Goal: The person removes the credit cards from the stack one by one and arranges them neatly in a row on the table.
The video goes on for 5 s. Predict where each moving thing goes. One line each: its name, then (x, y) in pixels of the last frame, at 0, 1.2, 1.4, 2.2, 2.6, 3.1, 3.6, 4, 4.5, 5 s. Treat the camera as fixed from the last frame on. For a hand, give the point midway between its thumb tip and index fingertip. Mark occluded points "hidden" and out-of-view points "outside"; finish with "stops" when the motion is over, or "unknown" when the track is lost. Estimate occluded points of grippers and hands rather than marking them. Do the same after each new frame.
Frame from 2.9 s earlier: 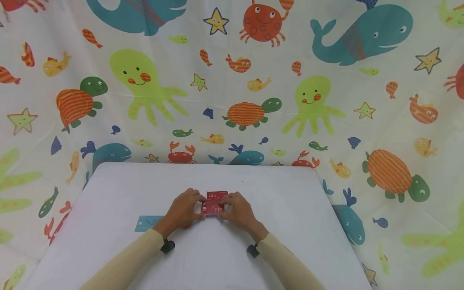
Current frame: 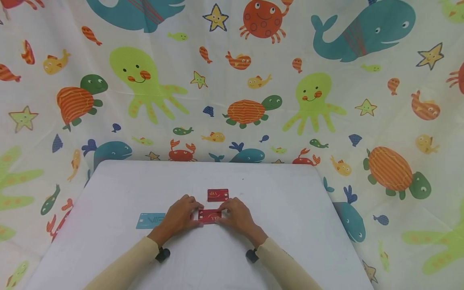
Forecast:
left hand: (199, 218) (206, 204) (207, 202) stops
right hand: (212, 216) (218, 205) (219, 204) (218, 199) (219, 198) stops

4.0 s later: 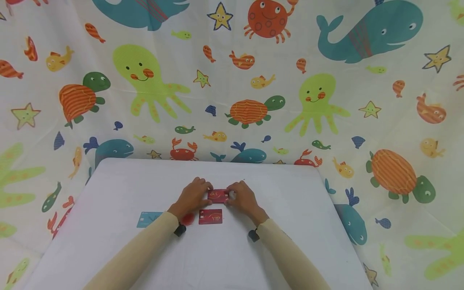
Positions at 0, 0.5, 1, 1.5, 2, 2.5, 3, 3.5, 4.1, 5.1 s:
red VIP card: (218, 196) (218, 196) (219, 196) (224, 197) (227, 202) (230, 205) (233, 208) (235, 211) (237, 214) (236, 215)
left hand: (208, 198) (208, 198) (210, 198) (212, 199) (216, 203) (219, 206) (222, 210) (225, 213) (226, 216) (226, 217)
right hand: (220, 197) (221, 197) (223, 198) (226, 200) (231, 203) (233, 207) (236, 210) (239, 212) (240, 215) (238, 218)

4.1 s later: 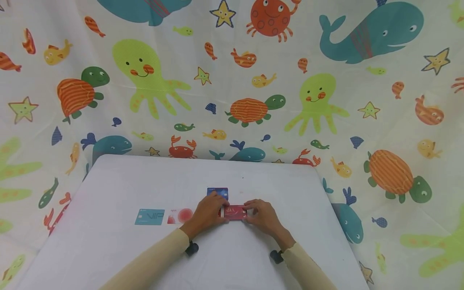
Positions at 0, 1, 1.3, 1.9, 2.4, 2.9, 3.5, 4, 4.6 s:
left hand: (225, 214) (225, 215) (225, 215) (221, 210) (214, 203) (206, 198) stops
right hand: (239, 214) (237, 216) (237, 215) (232, 208) (229, 202) (225, 198) (220, 198) stops

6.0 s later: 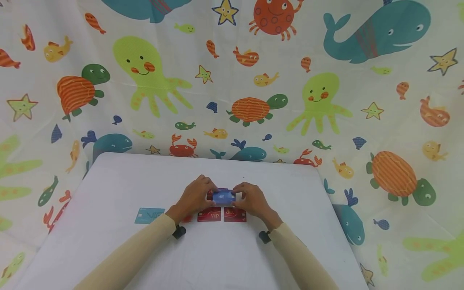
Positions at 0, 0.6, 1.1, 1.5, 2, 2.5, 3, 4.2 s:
dark blue VIP card: (224, 197) (228, 200) (230, 200) (233, 201) (237, 202) (244, 203) (247, 205) (255, 211)
left hand: (213, 198) (218, 201) (221, 202) (224, 201) (228, 203) (234, 205) (238, 207) (246, 212)
right hand: (227, 198) (231, 201) (234, 202) (236, 204) (241, 206) (246, 207) (251, 209) (259, 214)

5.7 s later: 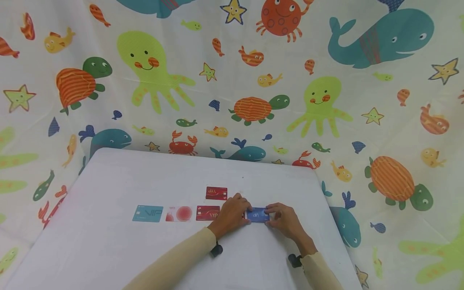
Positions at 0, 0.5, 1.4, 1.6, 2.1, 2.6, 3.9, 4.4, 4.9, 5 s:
left hand: (249, 216) (249, 217) (239, 212) (235, 211) (226, 207) (218, 204) (208, 196) stops
right hand: (261, 218) (262, 218) (252, 210) (250, 209) (243, 207) (238, 205) (226, 199) (222, 197) (218, 195) (218, 195)

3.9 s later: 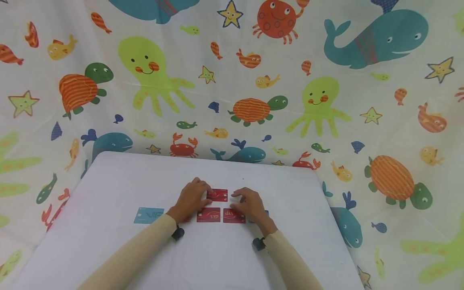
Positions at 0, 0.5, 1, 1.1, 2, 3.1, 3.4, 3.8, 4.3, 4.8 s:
red VIP card: (218, 195) (218, 195) (217, 195) (218, 194) (218, 194) (225, 196) (227, 197) (230, 197) (234, 198) (236, 199)
left hand: (209, 198) (209, 197) (208, 198) (208, 198) (209, 198) (217, 199) (218, 199) (220, 201) (224, 201) (226, 202)
right hand: (226, 200) (222, 198) (218, 197) (218, 197) (220, 197) (228, 198) (230, 199) (232, 201) (236, 202) (239, 203)

